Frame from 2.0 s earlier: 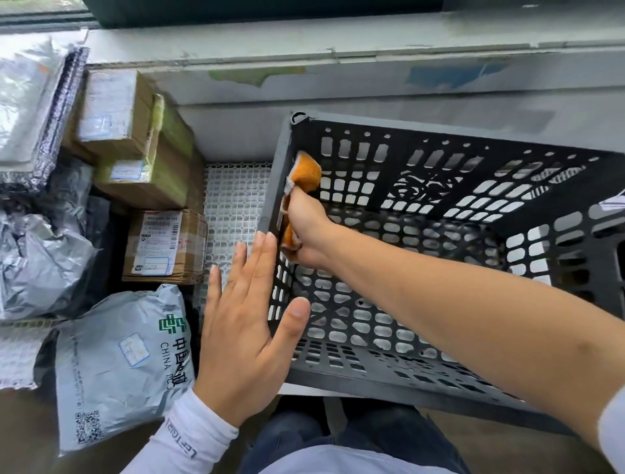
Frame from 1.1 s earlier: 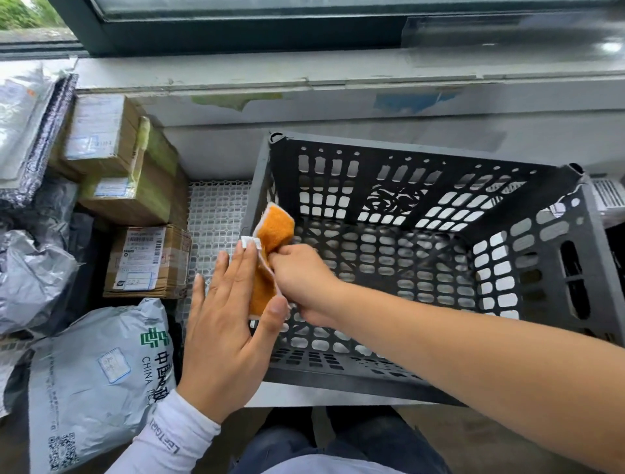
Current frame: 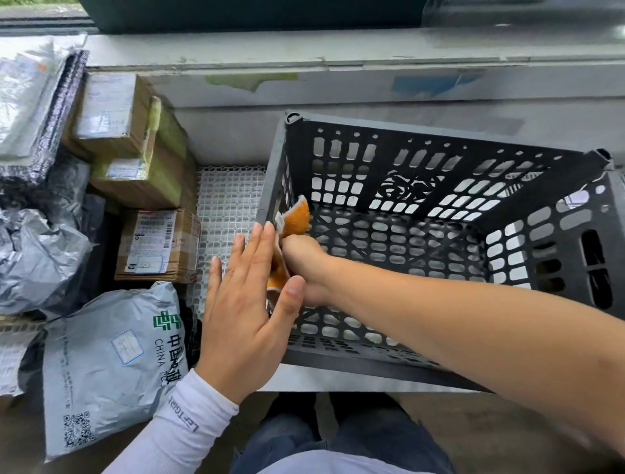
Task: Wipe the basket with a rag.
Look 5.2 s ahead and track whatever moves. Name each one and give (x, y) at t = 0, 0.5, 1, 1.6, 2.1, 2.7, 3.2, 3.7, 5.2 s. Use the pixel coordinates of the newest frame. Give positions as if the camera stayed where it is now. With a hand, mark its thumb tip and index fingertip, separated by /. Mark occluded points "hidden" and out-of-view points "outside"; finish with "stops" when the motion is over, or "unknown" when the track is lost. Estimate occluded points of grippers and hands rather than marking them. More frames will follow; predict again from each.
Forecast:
orange rag: (286, 241) (285, 251) (288, 239) (287, 264) (293, 278) (286, 294) (278, 297) (276, 302) (308, 337)
left hand: (293, 275)/(270, 222) (282, 276)/(258, 222) (288, 277)/(261, 225) (279, 274)/(261, 224) (278, 273)/(260, 223) (277, 274)/(262, 225) (270, 278)/(262, 224) (249, 269)/(256, 215) (271, 276)/(269, 221)
right hand: (270, 251)/(263, 259) (265, 237)/(251, 261) (282, 238)/(278, 242) (282, 272)/(273, 268) (281, 301)/(284, 275) (280, 323)/(284, 329) (274, 326)/(278, 330) (272, 324)/(278, 326) (333, 334)/(313, 346)

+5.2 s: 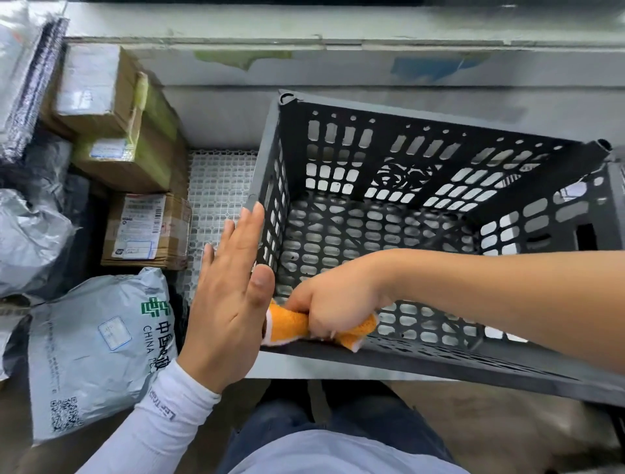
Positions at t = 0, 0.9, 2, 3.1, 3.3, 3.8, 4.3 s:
orange rag: (298, 325) (292, 314) (303, 322) (306, 244) (311, 239) (372, 232) (407, 223)
left hand: (259, 263)/(259, 206) (267, 259)/(258, 207) (269, 258)/(263, 208) (280, 254)/(264, 208) (281, 254)/(264, 209) (297, 262)/(274, 210) (320, 250)/(289, 185)
right hand: (324, 323)/(303, 335) (316, 315)/(306, 325) (291, 315)/(308, 348) (290, 264)/(288, 232) (307, 255)/(308, 224) (367, 241)/(372, 215) (405, 237)/(418, 216)

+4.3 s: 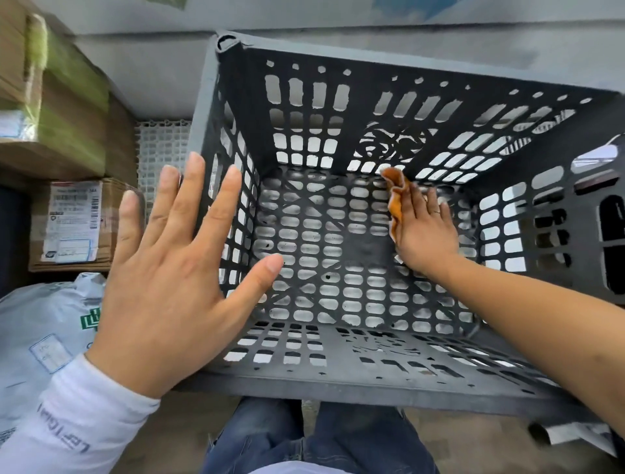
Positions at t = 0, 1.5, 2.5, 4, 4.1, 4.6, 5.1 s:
orange rag: (396, 200) (348, 193) (439, 193) (374, 196) (411, 199) (438, 193) (332, 190)
left hand: (278, 257)/(233, 169) (277, 255)/(243, 170) (325, 148)/(326, 42) (288, 132)/(290, 47) (289, 133)/(290, 46) (292, 132)/(289, 43) (292, 126)/(286, 42)
right hand: (394, 217)/(409, 191) (322, 220)/(325, 188) (402, 210)/(427, 186) (366, 227)/(371, 197) (393, 222)/(403, 193) (410, 201)/(433, 197) (298, 194)/(316, 171)

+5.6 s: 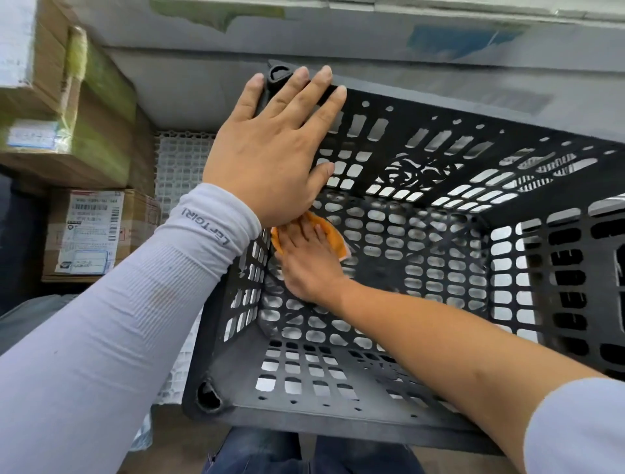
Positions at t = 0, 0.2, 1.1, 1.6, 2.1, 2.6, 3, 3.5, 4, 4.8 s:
orange rag: (314, 235) (299, 255) (292, 265) (335, 207) (310, 237) (306, 290) (318, 237) (310, 219) (306, 261) (331, 241)
right hand: (278, 249)/(281, 218) (278, 287)/(273, 254) (311, 288)/(288, 270) (310, 220)/(300, 190) (296, 269)/(288, 239) (329, 324)/(305, 301) (348, 257)/(327, 232) (332, 244)/(316, 212) (307, 312)/(287, 286) (330, 265)/(322, 234)

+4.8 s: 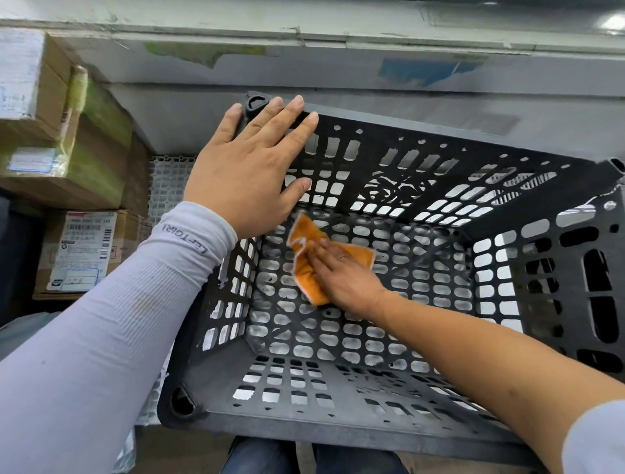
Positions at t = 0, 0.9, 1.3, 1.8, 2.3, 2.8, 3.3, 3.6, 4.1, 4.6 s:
orange rag: (317, 256) (346, 246) (335, 293) (364, 260) (380, 247) (318, 302) (317, 294) (387, 256) (419, 242) (395, 240)
right hand: (316, 279)/(308, 249) (363, 284)/(343, 254) (363, 323)/(334, 305) (371, 274)/(358, 255) (378, 243)/(385, 221) (325, 315)/(318, 303) (334, 316)/(315, 291) (400, 281)/(387, 254) (425, 258)/(424, 241) (401, 271)/(387, 238)

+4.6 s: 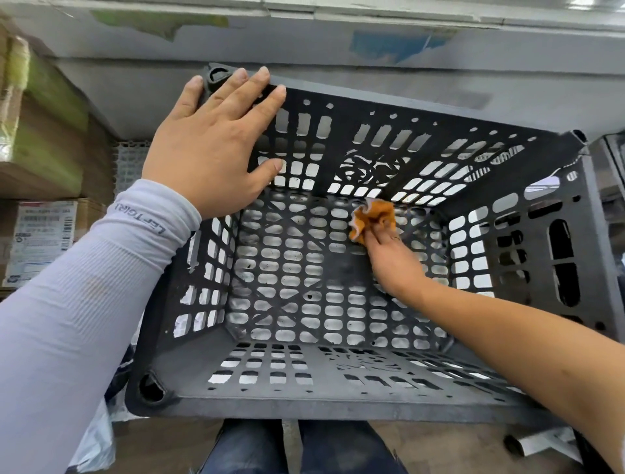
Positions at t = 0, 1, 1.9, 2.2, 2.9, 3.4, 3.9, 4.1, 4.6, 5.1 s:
orange rag: (373, 221) (425, 253) (422, 319) (416, 271) (420, 258) (413, 225) (321, 229) (283, 246) (380, 230) (383, 218)
right hand: (379, 252)/(365, 220) (430, 284)/(418, 269) (432, 328)/(431, 324) (428, 282)/(424, 272) (434, 282)/(423, 280) (418, 232)/(411, 230) (322, 264)/(302, 231) (293, 271)/(274, 245) (387, 258)/(374, 228) (355, 239)/(356, 215)

